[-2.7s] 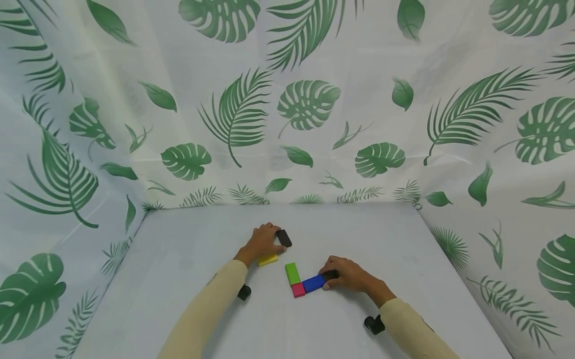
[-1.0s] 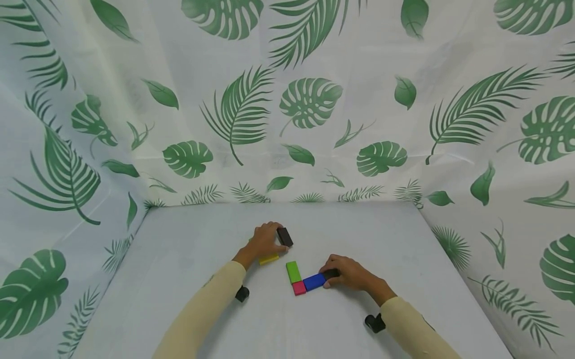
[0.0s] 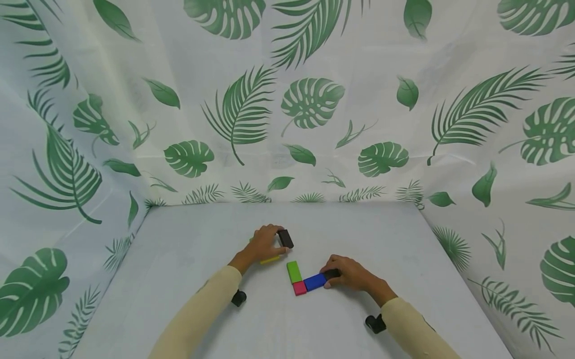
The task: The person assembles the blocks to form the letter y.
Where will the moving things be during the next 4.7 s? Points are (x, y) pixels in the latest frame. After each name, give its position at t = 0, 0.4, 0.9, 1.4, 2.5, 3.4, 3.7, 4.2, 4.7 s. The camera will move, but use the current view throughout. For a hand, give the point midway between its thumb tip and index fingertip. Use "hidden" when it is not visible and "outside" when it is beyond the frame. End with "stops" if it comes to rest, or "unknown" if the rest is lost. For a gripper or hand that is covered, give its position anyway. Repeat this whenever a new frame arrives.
dark brown rectangular block: (286, 238) (285, 240) (287, 242) (287, 245) (287, 249) stops
left hand: (296, 238) (296, 240) (297, 243) (296, 245) (297, 250) stops

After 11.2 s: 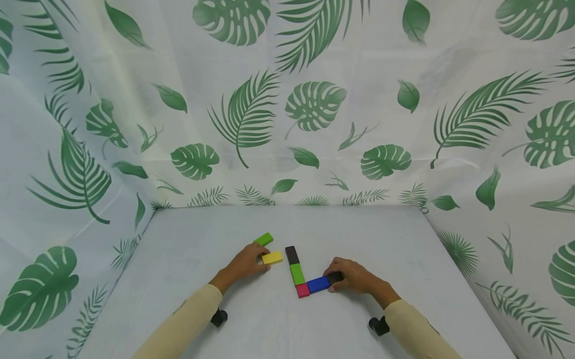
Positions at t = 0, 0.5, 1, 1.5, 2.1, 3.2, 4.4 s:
yellow rectangular block: (272, 257) (271, 258) (269, 259) (271, 264) (274, 273) (279, 288) (285, 292)
left hand: (280, 260) (279, 260) (277, 261) (279, 266) (282, 277) (287, 289) (293, 294)

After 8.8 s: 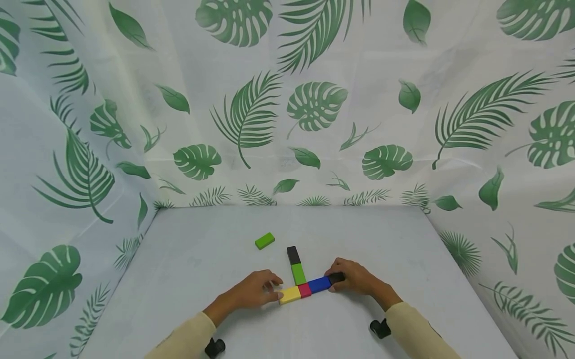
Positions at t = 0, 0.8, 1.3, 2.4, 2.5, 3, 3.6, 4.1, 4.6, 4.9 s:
green rectangular block: (264, 240) (264, 240) (265, 240) (265, 240) (265, 241) (264, 241) (264, 244) (265, 247) (266, 252) (267, 254)
left hand: (292, 288) (278, 252) (274, 241) (274, 243) (274, 244) (273, 244) (273, 246) (273, 249) (274, 253) (275, 256)

